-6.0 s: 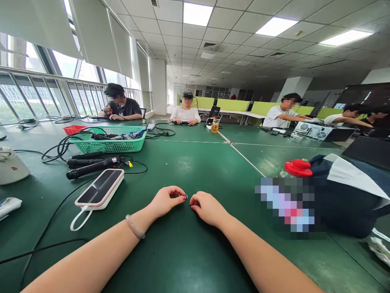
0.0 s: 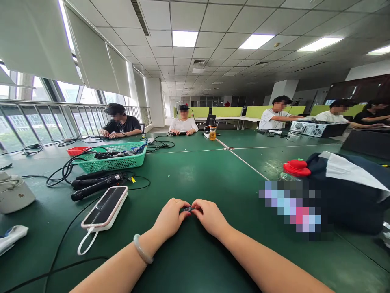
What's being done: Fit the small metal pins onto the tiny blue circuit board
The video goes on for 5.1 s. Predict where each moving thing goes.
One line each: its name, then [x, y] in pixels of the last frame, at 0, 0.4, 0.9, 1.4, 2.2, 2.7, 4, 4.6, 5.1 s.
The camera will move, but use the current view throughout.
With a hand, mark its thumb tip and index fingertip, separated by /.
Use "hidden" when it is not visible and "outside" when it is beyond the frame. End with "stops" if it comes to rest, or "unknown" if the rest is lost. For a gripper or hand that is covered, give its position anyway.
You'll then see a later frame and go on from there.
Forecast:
left hand: [190, 212]/[192, 208] [190, 213]/[192, 208] [191, 213]/[192, 209] [192, 216]/[192, 211] [190, 216]/[191, 213] [190, 217]/[192, 216] [189, 212]/[190, 209] [190, 215]/[192, 213] [190, 216]/[191, 213]
right hand: [195, 209]/[193, 211] [195, 209]/[192, 210] [196, 212]/[191, 208] [197, 211]/[191, 208] [195, 212]/[192, 213] [194, 214]/[192, 216] [205, 221]/[204, 221] [200, 216]/[200, 219] [199, 215]/[197, 218]

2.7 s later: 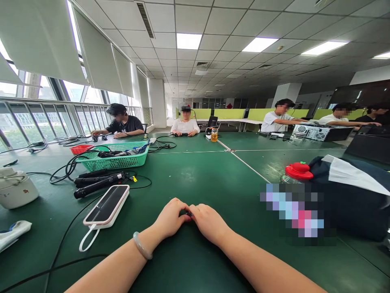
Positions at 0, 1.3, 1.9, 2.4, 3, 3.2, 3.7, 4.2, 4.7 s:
right hand: [193, 215]/[192, 216] [205, 222]/[204, 222] [200, 217]/[199, 220] [198, 216]/[196, 219] [197, 220]/[197, 223] [199, 220]/[197, 219] [198, 218]/[196, 221] [196, 224]/[197, 225] [200, 218]/[199, 220]

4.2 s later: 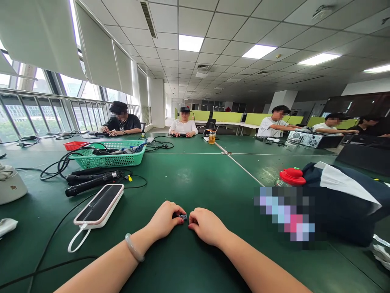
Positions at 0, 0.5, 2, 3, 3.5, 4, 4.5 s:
right hand: [191, 226]/[192, 227] [195, 220]/[194, 222] [222, 195]/[227, 210] [204, 225]/[202, 220] [194, 223]/[194, 224] [195, 221]/[195, 222] [226, 211]/[220, 207]

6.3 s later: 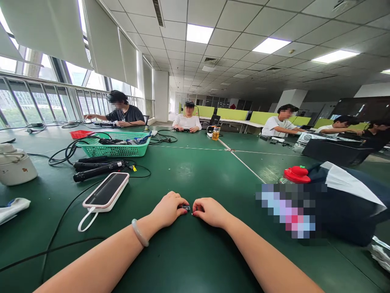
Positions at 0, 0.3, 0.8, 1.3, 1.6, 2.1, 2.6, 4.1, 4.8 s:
left hand: [187, 210]/[189, 207] [182, 193]/[184, 185] [191, 213]/[189, 199] [188, 210]/[190, 206] [185, 207]/[189, 205] stops
right hand: [194, 215]/[195, 215] [212, 184]/[209, 188] [200, 214]/[199, 209] [195, 214]/[196, 213] [193, 213]/[193, 214] [193, 212]/[193, 215] [194, 211]/[194, 214] [206, 194]/[206, 201] [198, 213]/[197, 214]

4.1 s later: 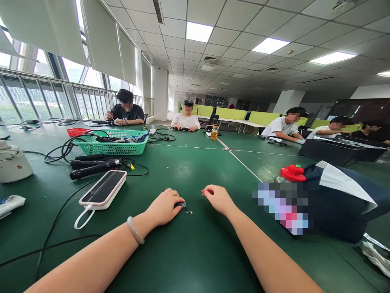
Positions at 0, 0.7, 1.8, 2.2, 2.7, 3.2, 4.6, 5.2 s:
right hand: [203, 192]/[202, 199] [195, 210]/[193, 212] [188, 203]/[186, 204] [187, 201]/[186, 203] [190, 204]/[190, 204] [191, 211]/[194, 212] [197, 206]/[193, 207] [195, 205]/[194, 207]

